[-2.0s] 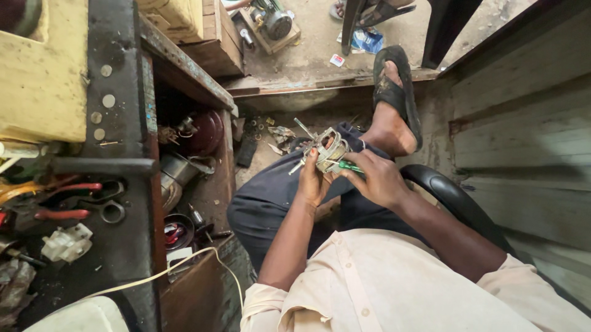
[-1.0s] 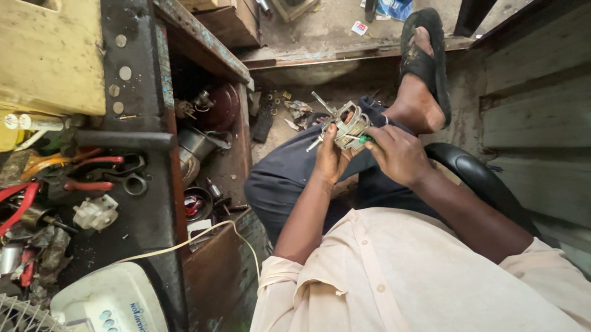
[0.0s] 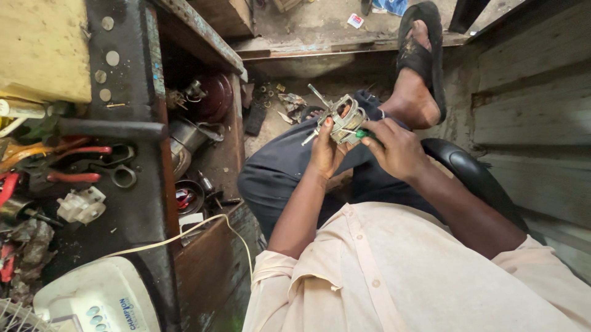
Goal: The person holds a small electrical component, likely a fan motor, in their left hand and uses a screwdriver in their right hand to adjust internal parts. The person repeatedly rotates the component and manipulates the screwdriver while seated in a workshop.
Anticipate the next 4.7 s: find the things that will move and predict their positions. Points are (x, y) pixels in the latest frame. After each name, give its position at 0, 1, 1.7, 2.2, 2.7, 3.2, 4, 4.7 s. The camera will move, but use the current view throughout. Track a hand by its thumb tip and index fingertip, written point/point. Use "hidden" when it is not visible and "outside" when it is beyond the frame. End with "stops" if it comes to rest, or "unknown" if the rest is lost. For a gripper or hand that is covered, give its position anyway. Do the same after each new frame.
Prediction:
green-handled screwdriver: (363, 134) (364, 135) (359, 135) (358, 135) (358, 136) (359, 136) (365, 139) (358, 145)
right hand: (363, 142)/(366, 129) (361, 143)/(365, 127) (361, 139)/(363, 129) (361, 139)/(362, 129) (361, 140)/(364, 132) (359, 140)/(363, 130) (364, 143)/(366, 134) (356, 150)/(358, 138)

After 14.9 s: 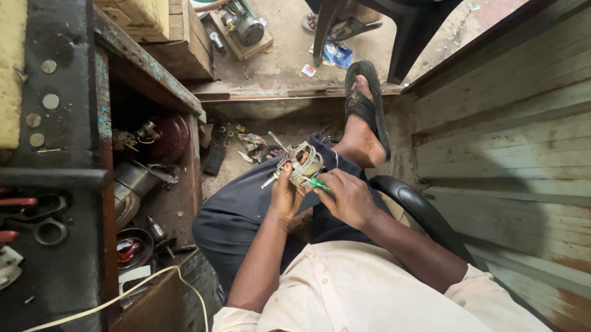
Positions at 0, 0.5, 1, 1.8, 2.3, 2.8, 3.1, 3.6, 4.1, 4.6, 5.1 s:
left hand: (286, 164)/(304, 155) (285, 162)/(303, 153) (284, 160)/(303, 151) (285, 155)/(303, 149) (286, 155)/(303, 150) (282, 153)/(296, 145) (282, 159)/(302, 151) stops
right hand: (316, 190)/(318, 180) (315, 189)/(318, 174) (314, 187)/(316, 175) (314, 185)/(314, 175) (312, 190)/(314, 177) (299, 186)/(298, 143) (412, 105)/(440, 82) (313, 183)/(317, 173) (314, 185)/(316, 177) (316, 189)/(319, 180) (315, 194)/(308, 178)

